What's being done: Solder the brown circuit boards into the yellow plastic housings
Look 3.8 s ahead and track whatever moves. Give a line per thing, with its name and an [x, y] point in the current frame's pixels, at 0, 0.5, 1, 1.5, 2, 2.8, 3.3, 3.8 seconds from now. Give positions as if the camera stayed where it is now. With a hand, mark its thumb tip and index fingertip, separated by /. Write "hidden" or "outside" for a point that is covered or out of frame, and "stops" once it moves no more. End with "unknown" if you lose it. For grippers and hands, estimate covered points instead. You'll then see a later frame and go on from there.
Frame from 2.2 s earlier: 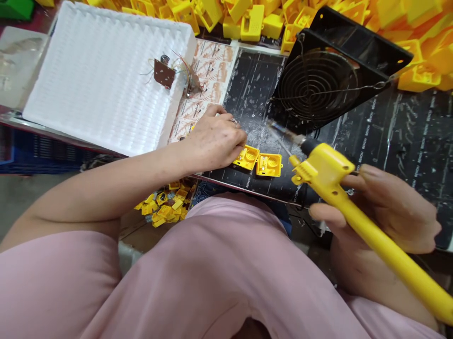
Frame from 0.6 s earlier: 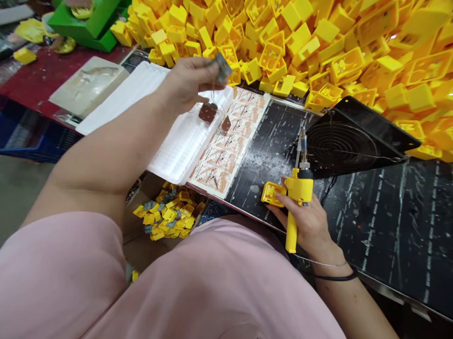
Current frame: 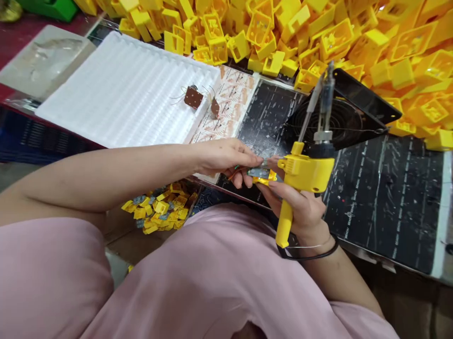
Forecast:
yellow soldering iron: [303, 176] [321, 175] [301, 178] [300, 174] [342, 219] [313, 219] [332, 214] [333, 214]
small circuit board with wires: [259, 172] [268, 177] [260, 182] hidden hidden hidden hidden hidden
left hand: [267, 162]/[257, 179] [252, 180]/[262, 166] [269, 160]/[266, 170] [246, 169]/[245, 170] [249, 166]/[246, 166] [251, 165]/[244, 165] [251, 165]/[243, 164] [251, 167]/[250, 171]
right hand: [265, 189]/[268, 185] [274, 188]/[290, 186] [265, 192]/[277, 186] [266, 191]/[274, 179] [338, 219]/[364, 202] [299, 218]/[306, 222] [308, 214]/[323, 205] [314, 214]/[341, 197]

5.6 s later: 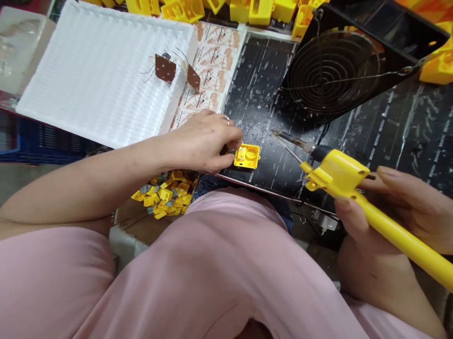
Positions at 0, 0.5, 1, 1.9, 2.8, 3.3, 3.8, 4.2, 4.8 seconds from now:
yellow soldering iron: [350, 190] [344, 185] [328, 171] hidden [287, 144] [299, 147] [274, 144] [273, 148] [292, 147]
yellow plastic housing: [247, 156] [188, 184] hidden hidden hidden hidden hidden hidden hidden
yellow plastic housing: hidden hidden hidden [248, 128] [256, 140] [259, 159] [221, 154] [225, 150] [220, 149]
yellow plastic housing: hidden hidden hidden [245, 149] [259, 166] [277, 171] [255, 160] [251, 161] [248, 162]
brown circuit board: [193, 78] [193, 78] [193, 78] [193, 78] [193, 78] [193, 78] [193, 78] [193, 78] [202, 89]
brown circuit board: [165, 68] [165, 68] [165, 68] [165, 68] [165, 68] [165, 68] [165, 68] [165, 68] [152, 52]
left hand: [228, 153]/[228, 151] [208, 161]/[213, 127] [190, 18]/outside [231, 150]/[245, 136] [249, 154]/[249, 149] [252, 156]/[272, 126] [214, 155]/[234, 144] [227, 154]/[239, 123] [158, 32]/[151, 39]
right hand: [322, 194]/[368, 172] [327, 182]/[371, 170] [317, 169]/[342, 161] unknown

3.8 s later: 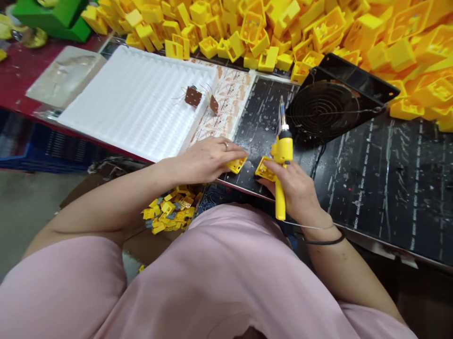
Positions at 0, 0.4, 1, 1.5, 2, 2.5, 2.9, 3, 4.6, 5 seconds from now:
yellow soldering iron: [282, 157] [281, 160] [299, 159] [284, 127] [269, 120] [295, 110] [269, 140] [269, 144] [308, 193] [283, 191]
brown circuit board: [214, 105] [214, 105] [223, 112] [235, 121] [232, 131] [252, 139] [233, 166] [232, 169] hidden hidden
brown circuit board: [193, 96] [193, 96] [185, 84] [216, 129] [210, 135] [190, 112] [175, 97] stops
left hand: [228, 165]/[245, 157] [239, 166]/[251, 140] [196, 72]/[186, 76] [226, 114]/[217, 112] [231, 129]/[225, 127] [201, 100]/[209, 91] [240, 143]/[249, 146] [243, 146]/[250, 148] [228, 155]/[229, 157] [230, 155]/[229, 156]
right hand: [261, 178]/[262, 161] [265, 182]/[263, 165] [270, 175]/[274, 164] [246, 159]/[260, 141] [229, 151]/[248, 132] [255, 138]/[272, 121] [237, 168]/[245, 157] [237, 171]/[245, 160] [286, 199]/[307, 171] [268, 192]/[280, 196]

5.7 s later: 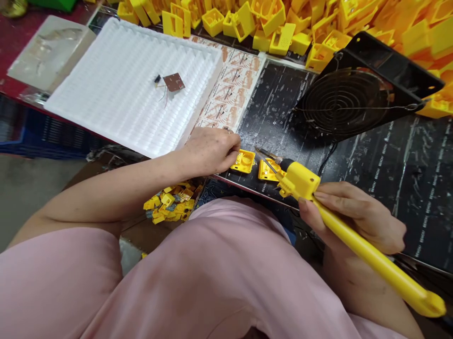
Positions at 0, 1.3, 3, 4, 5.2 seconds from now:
yellow soldering iron: [314, 196] [321, 200] hidden [289, 153] [333, 207]
yellow plastic housing: [269, 169] [269, 169] [269, 169] [265, 170] [262, 163]
yellow plastic housing: [296, 177] [296, 177] [296, 177] [276, 174] [294, 177]
left hand: [233, 150]/[230, 150] [230, 157]/[228, 163] [232, 159]/[242, 145] [154, 80]/[165, 85] [244, 161]/[242, 164]
right hand: [303, 200]/[308, 200] [307, 199]/[340, 183] unknown

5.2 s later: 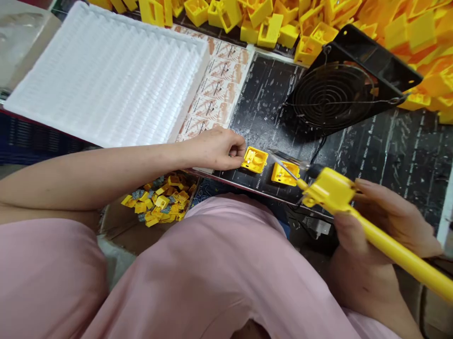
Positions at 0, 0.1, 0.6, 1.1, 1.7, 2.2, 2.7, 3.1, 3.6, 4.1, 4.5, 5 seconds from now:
yellow soldering iron: [324, 200] [329, 205] [308, 203] [316, 205] [317, 205] [312, 205] [319, 203] [325, 202] [328, 199] [332, 196] [323, 198] [304, 199]
left hand: [237, 159]/[236, 162] [237, 160]/[235, 162] [239, 159]/[235, 161] [238, 160]/[235, 161] [237, 159]/[235, 161] [238, 159]/[234, 161] [238, 160]/[235, 162] [237, 159]/[235, 161] [241, 154]/[239, 150] [234, 149]/[236, 152] [237, 154]/[235, 158] [245, 150]/[242, 153]

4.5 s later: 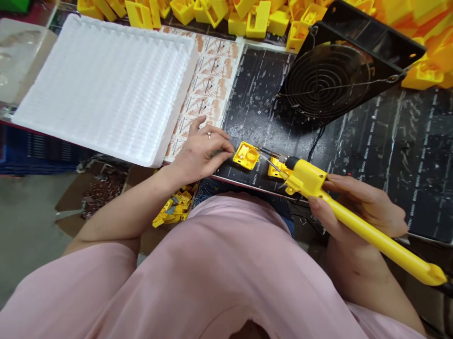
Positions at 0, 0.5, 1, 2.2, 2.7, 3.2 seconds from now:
yellow soldering iron: [320, 191] [300, 193] [314, 192] hidden hidden hidden
yellow plastic housing: [246, 155] [246, 155] [246, 155] [255, 154] [194, 184] hidden
left hand: [231, 151]/[230, 155] [239, 146]/[237, 150] [240, 147]/[236, 150] [238, 144]/[233, 139] [210, 174]/[218, 139] [178, 211]/[174, 196]
right hand: [303, 192]/[330, 175] [286, 195]/[303, 179] [302, 196]/[314, 173] unknown

